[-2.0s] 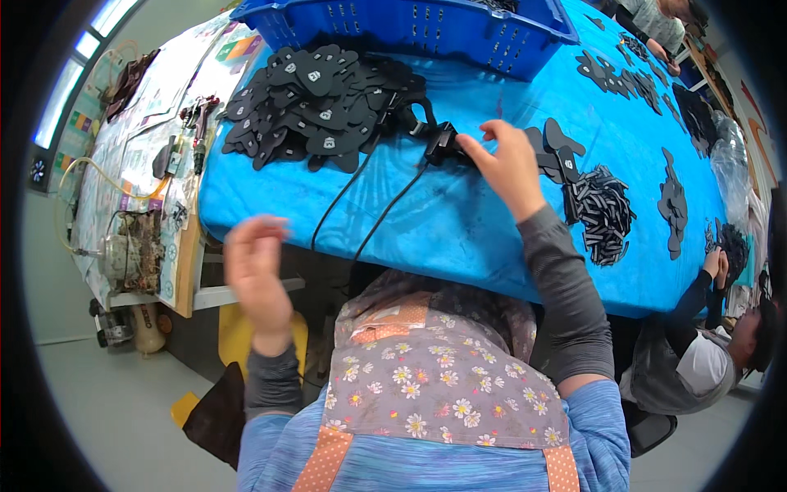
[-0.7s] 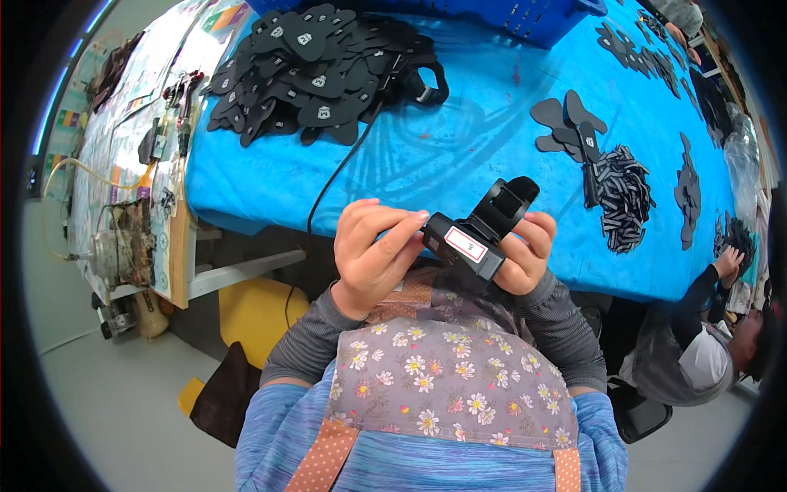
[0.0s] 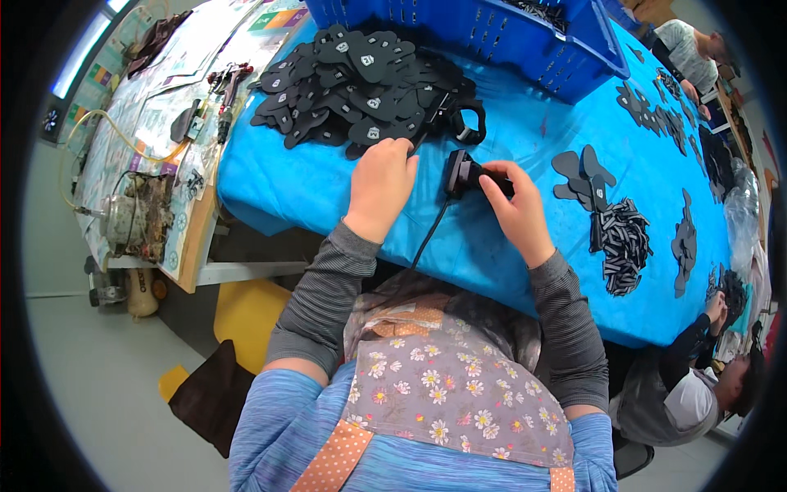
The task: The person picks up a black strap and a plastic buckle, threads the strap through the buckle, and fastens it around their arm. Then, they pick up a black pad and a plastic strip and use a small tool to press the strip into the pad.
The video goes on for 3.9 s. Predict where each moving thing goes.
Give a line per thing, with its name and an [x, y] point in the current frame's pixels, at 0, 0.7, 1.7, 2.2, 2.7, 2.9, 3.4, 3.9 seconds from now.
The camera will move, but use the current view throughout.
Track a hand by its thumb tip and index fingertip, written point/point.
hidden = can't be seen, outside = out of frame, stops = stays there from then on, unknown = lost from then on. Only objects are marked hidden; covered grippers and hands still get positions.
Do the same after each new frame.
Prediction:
black strap with buckle and camera module: [457, 118] [478, 116] [616, 43] [685, 186] [698, 279] [697, 303] [580, 261] [600, 272]
left hand: [413, 158]/[405, 147] [440, 188]/[455, 175] [201, 200]/[201, 208] unknown
right hand: [486, 180]/[492, 168] [480, 136]/[488, 94] [561, 52]/[543, 19] [672, 160]/[672, 128] [722, 344]/[735, 334] [697, 301]/[699, 298] [564, 257]/[583, 220] [583, 488]/[626, 468]

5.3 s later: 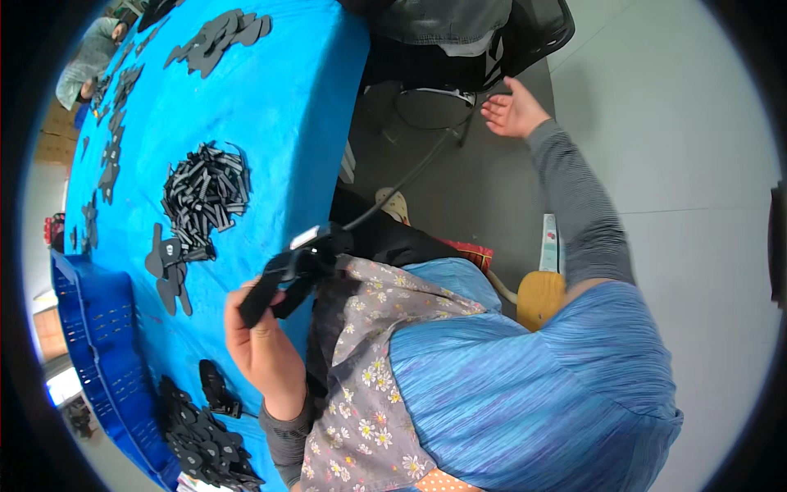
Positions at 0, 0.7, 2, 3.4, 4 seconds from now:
black strap with buckle and camera module: [299, 267] [193, 278] [219, 317] [223, 277] [218, 266]
left hand: [251, 304]/[260, 288] [158, 330]/[158, 303] [198, 343]/[193, 321] [243, 309]/[222, 299] [247, 295]/[240, 287]
right hand: [505, 78]/[487, 96] [582, 327]/[584, 321] [543, 265]/[544, 257] [228, 281]/[195, 266] [196, 271]/[176, 253]

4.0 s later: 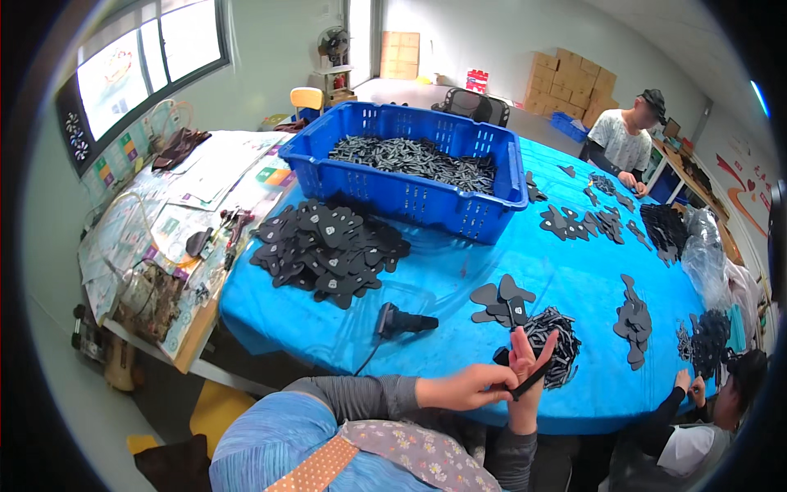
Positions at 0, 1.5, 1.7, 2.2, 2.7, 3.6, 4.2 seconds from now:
black strap with buckle and camera module: [521, 373] [534, 369] [521, 368] [489, 394] [504, 382] [501, 396] [492, 447]
left hand: [506, 395]/[509, 390] [505, 376]/[506, 366] [499, 383]/[498, 377] [518, 367]/[510, 367] [471, 352]/[467, 327] [491, 388]/[498, 376] [376, 329]/[383, 328]
right hand: [528, 360]/[531, 335] [562, 273]/[558, 271] [585, 262]/[579, 255] [434, 302]/[437, 302] [550, 254]/[545, 255] [576, 282]/[567, 288] [424, 324]/[428, 316]

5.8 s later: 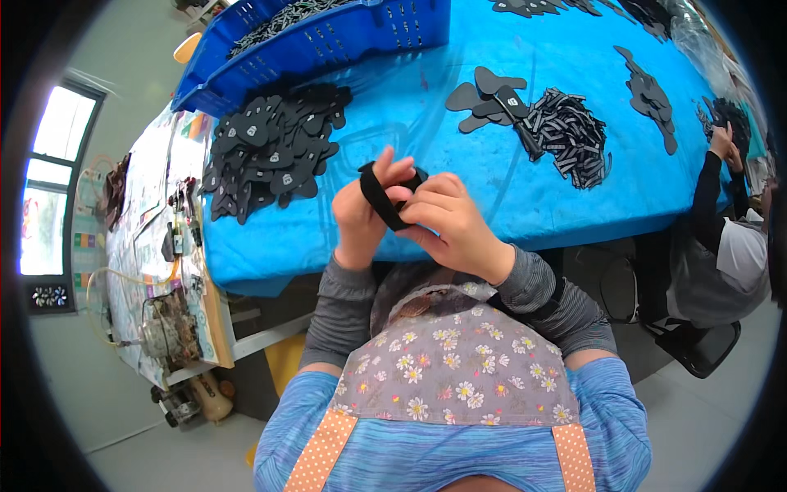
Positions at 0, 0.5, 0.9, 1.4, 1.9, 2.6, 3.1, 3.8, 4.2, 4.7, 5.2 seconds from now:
black strap with buckle and camera module: [391, 197] [414, 223] [438, 236] [417, 304] [449, 228] [429, 269] [405, 269] [413, 269] [418, 309] [386, 214] [367, 209]
left hand: [397, 187]/[389, 151] [368, 208]/[418, 160] [386, 225]/[438, 222] [403, 352]/[518, 203] [629, 175]/[637, 142] [616, 176]/[621, 221] [593, 120]/[610, 162] [632, 154]/[630, 185] [632, 185]/[633, 211] [366, 2]/[373, 9] [319, 2]/[339, 3]
right hand: [405, 232]/[404, 219] [437, 189]/[436, 163] [429, 217]/[421, 212] [409, 264]/[400, 261] [416, 193]/[403, 183] [401, 234]/[400, 223] [402, 237]/[403, 235] [405, 231]/[400, 218] [387, 304]/[347, 287] [420, 191]/[390, 195] [368, 214]/[361, 214]

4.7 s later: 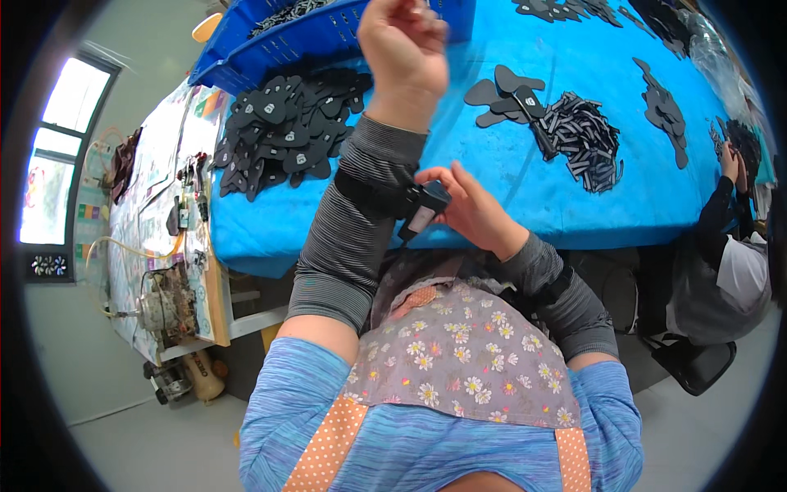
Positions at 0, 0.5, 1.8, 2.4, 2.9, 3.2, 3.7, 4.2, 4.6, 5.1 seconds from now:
black strap with buckle and camera module: [400, 200] [380, 194] [384, 227] stops
small black pointed tool: [540, 137] [540, 137] [545, 135] [541, 140] [546, 138] [566, 41] hidden hidden hidden hidden
left hand: outside outside [482, 140]/[481, 140] [477, 135]/[477, 135] [477, 134]/[479, 133] [475, 132]/[477, 130] [472, 125]/[473, 123] [466, 131]/[467, 128] [463, 131]/[465, 126] [463, 123]/[462, 122]
right hand: [436, 180]/[405, 182] [382, 198]/[374, 199] [535, 130]/[542, 131] [536, 146]/[542, 146] [540, 133]/[545, 136] [563, 49]/[573, 49] [531, 24]/[552, 1] [534, 15]/[548, 1] [549, 7]/[548, 5] [558, 12]/[549, 3]

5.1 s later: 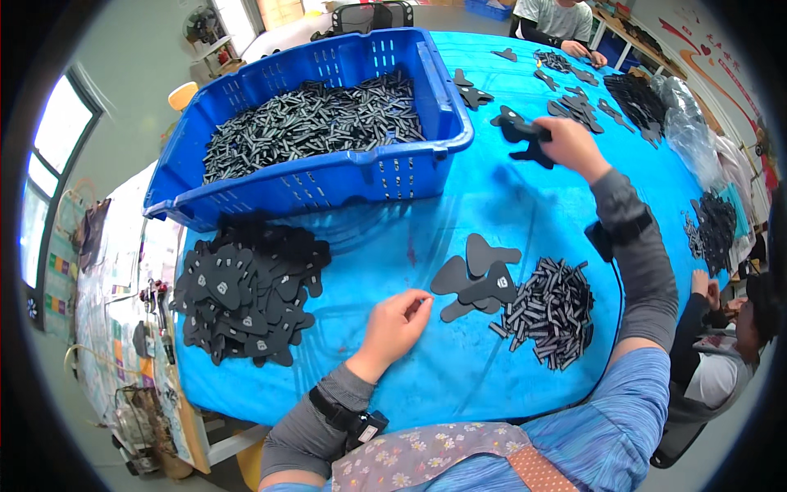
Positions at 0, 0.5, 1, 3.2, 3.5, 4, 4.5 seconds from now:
bunch of black pads: [524, 135] [473, 271] stops
bunch of black pads: [471, 92] [471, 92] [471, 92] [469, 95] [457, 89] [478, 77] [524, 89]
right hand: [539, 142]/[530, 129] [515, 162]/[525, 149] [489, 119]/[496, 115] [473, 103]/[479, 102] [438, 110]/[461, 87] [493, 90]/[491, 84] [538, 98]/[537, 86]

